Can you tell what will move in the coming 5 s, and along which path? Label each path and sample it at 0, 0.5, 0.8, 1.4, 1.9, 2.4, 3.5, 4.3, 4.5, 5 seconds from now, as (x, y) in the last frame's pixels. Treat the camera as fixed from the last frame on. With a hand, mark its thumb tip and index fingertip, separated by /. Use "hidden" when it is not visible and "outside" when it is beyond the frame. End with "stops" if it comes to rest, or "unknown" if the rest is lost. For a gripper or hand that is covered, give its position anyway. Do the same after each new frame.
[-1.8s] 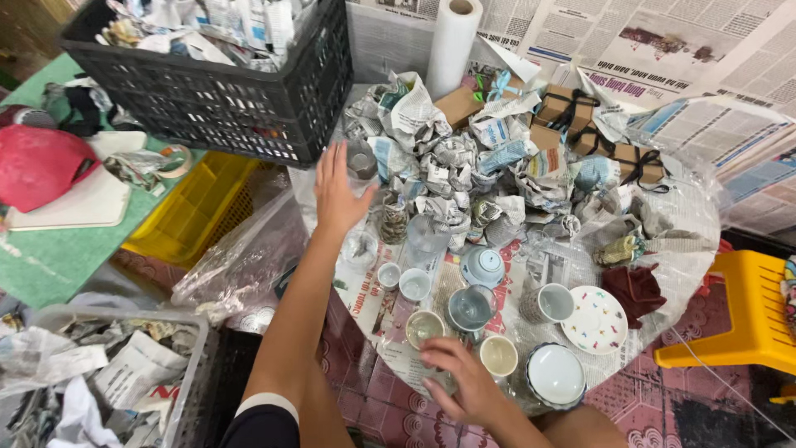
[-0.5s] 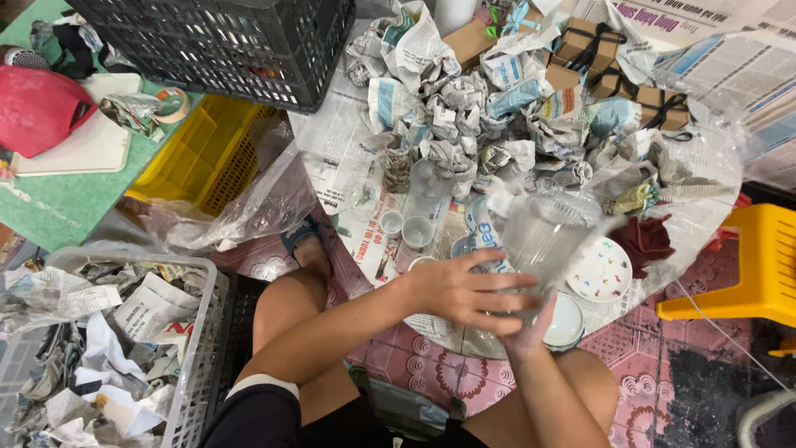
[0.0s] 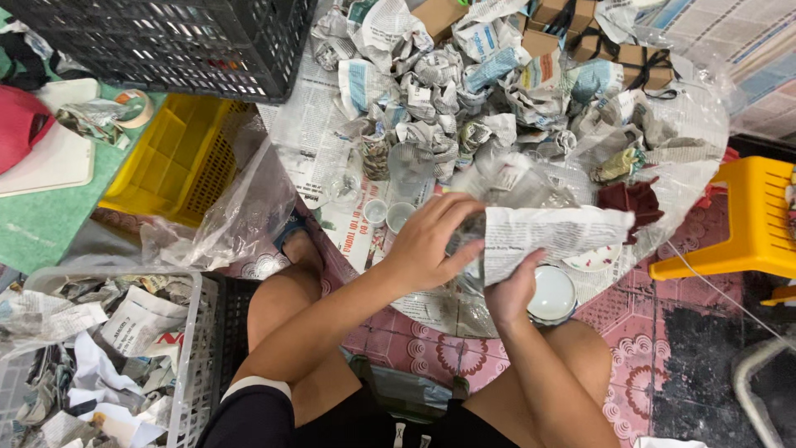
tall clear glass: (498, 224) (489, 205) (409, 161) (280, 118) (292, 124) (307, 129) stops
newspaper sheet with blue lettering: (541, 227) (521, 233) (535, 211) (508, 226) (484, 234) (479, 235) (426, 244) (448, 230) (453, 223) (463, 241)
left hand: (480, 247)/(479, 211) (468, 268)/(467, 199) (416, 207)/(410, 143) (314, 142)/(271, 114) (319, 150)/(289, 123) (328, 157)/(293, 118) (421, 192)/(423, 176) (433, 190)/(432, 184) (423, 180)/(426, 176) (420, 216)/(435, 203)
right hand: (545, 252)/(514, 225) (536, 255)/(505, 248) (555, 252)/(533, 235) (533, 258)/(508, 245) (510, 260)/(485, 264) (509, 258)/(484, 249) (477, 253)/(488, 213) (508, 221)/(502, 217) (479, 236)/(480, 229) (512, 223)/(512, 214)

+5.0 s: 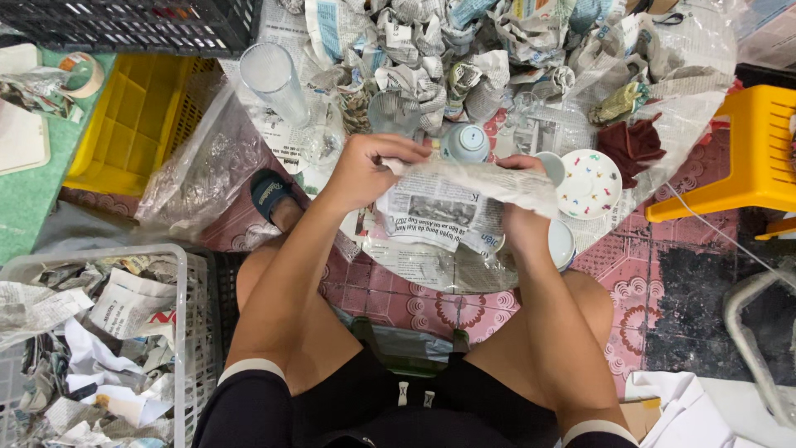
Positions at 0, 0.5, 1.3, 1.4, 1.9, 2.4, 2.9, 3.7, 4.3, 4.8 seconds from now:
newspaper sheet with blue lettering: (454, 199) (444, 321) (418, 352) (402, 351) (383, 343) (402, 306) (404, 326) (407, 314) (406, 312) (425, 300)
left hand: (406, 174)/(422, 160) (362, 306)/(392, 301) (378, 370)/(383, 353) (361, 368)/(365, 351) (344, 330)/(347, 307) (383, 320)/(384, 312) (380, 327)/(381, 320) (382, 318)/(380, 301) (388, 310)/(383, 291) (416, 332)/(400, 302)
right hand: (507, 177)/(506, 167) (509, 292)/(501, 245) (475, 333)/(485, 319) (458, 340)/(465, 323) (410, 318)/(409, 315) (427, 299)/(425, 290) (430, 298)/(429, 296) (425, 308)/(442, 293) (424, 306)/(416, 301) (441, 288)/(432, 280)

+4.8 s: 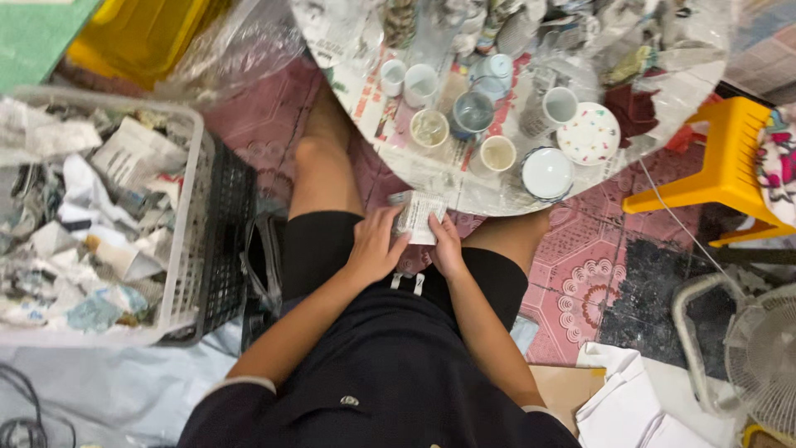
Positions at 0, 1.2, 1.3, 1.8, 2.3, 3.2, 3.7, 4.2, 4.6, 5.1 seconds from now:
newspaper sheet with blue lettering: (419, 219) (405, 216) (407, 217) (405, 230) (405, 222) (404, 221) (398, 225) stops
left hand: (408, 237)/(399, 206) (394, 218)/(395, 206) (393, 218)/(394, 205) (388, 224)/(399, 222) (396, 222)/(397, 215) (395, 214)/(399, 200) (401, 225)/(403, 218) stops
right hand: (433, 218)/(426, 211) (410, 224)/(408, 218) (411, 223)/(407, 217) (419, 225)/(414, 222) (411, 228)/(420, 206) (412, 218)/(408, 213) (408, 229)/(403, 213) (410, 222)/(406, 216) (407, 222)/(400, 218) (410, 221)/(406, 215)

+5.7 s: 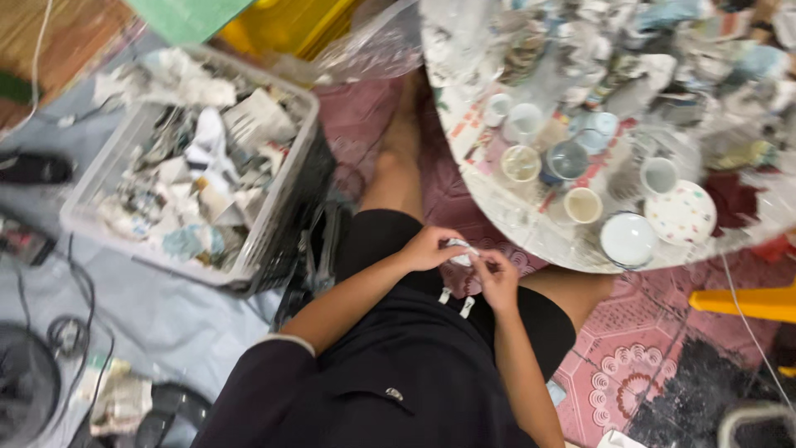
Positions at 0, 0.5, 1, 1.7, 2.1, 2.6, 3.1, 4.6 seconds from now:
newspaper sheet with blue lettering: (461, 251) (370, 177) hidden hidden hidden hidden hidden hidden
crumpled newspaper wrapping sheet: (632, 85) (632, 85) (632, 85) (632, 85) (632, 85) (632, 85) (632, 85) (521, 106)
left hand: (467, 250)/(469, 245) (365, 181)/(362, 169) (272, 192)/(266, 191) (300, 175)/(309, 162) (479, 203)/(496, 199) (590, 94)/(613, 78) (578, 130)/(615, 112) (568, 103)/(563, 89)
right hand: (473, 256)/(474, 252) (445, 266)/(455, 227) (425, 273)/(422, 246) (437, 275)/(434, 258) (473, 265)/(471, 248) (571, 191)/(576, 171) (615, 97)/(659, 56) (549, 154)/(589, 110)

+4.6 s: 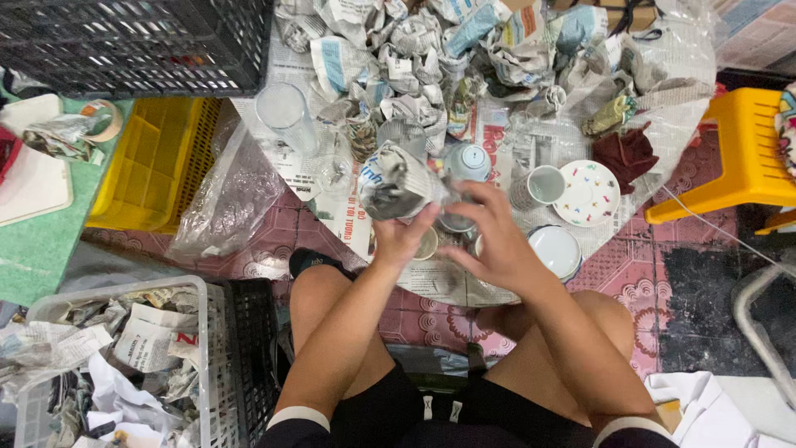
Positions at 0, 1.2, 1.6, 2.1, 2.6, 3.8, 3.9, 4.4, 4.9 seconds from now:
blue cup: hidden hidden hidden (447, 221) (486, 237) (543, 159) (541, 160) (527, 166) (519, 173)
crumpled newspaper wrapping sheet: (400, 183) (438, 238) (445, 247) (461, 237) (447, 269) (392, 237) (392, 238) (383, 235) (391, 217)
left hand: (435, 207)/(424, 182) (437, 237)/(437, 206) (417, 225)/(410, 205) (425, 223)/(436, 216) (439, 248)/(445, 231) (355, 224)/(352, 207) (354, 223)/(353, 206) (352, 223)/(353, 208) (360, 220)/(336, 193)
right hand: (448, 256)/(457, 213) (473, 226)/(475, 234) (501, 232)/(492, 239) (529, 222)/(540, 210) (490, 267)/(496, 249) (516, 183)/(527, 168) (514, 186)/(524, 169) (506, 187)/(513, 169) (504, 190)/(505, 173)

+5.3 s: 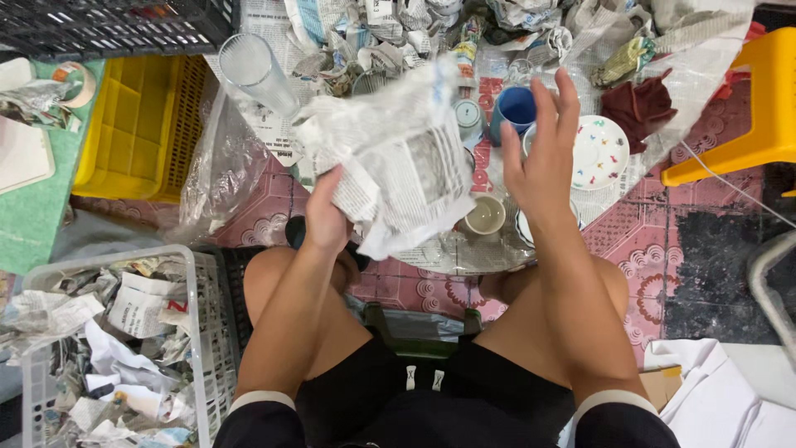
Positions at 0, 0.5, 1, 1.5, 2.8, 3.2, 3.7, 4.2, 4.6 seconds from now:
crumpled newspaper wrapping sheet: (392, 162) (423, 194) (422, 165) (408, 198) (397, 143) (431, 130) (423, 177) (424, 173) (405, 181)
left hand: (336, 169)/(362, 162) (319, 168)/(385, 160) (353, 158)/(365, 172) (351, 166)/(355, 166) (355, 173)/(354, 150) (357, 164)/(357, 151) (343, 161)/(343, 167) (353, 155)/(353, 145) (364, 173)/(367, 162)
right hand: (501, 126)/(531, 84) (476, 162)/(495, 147) (488, 151)/(484, 146) (478, 157)/(480, 143) (446, 173)/(441, 161) (484, 146)/(483, 134) (494, 153)/(491, 159) (500, 143)/(497, 133) (461, 177)/(466, 141)

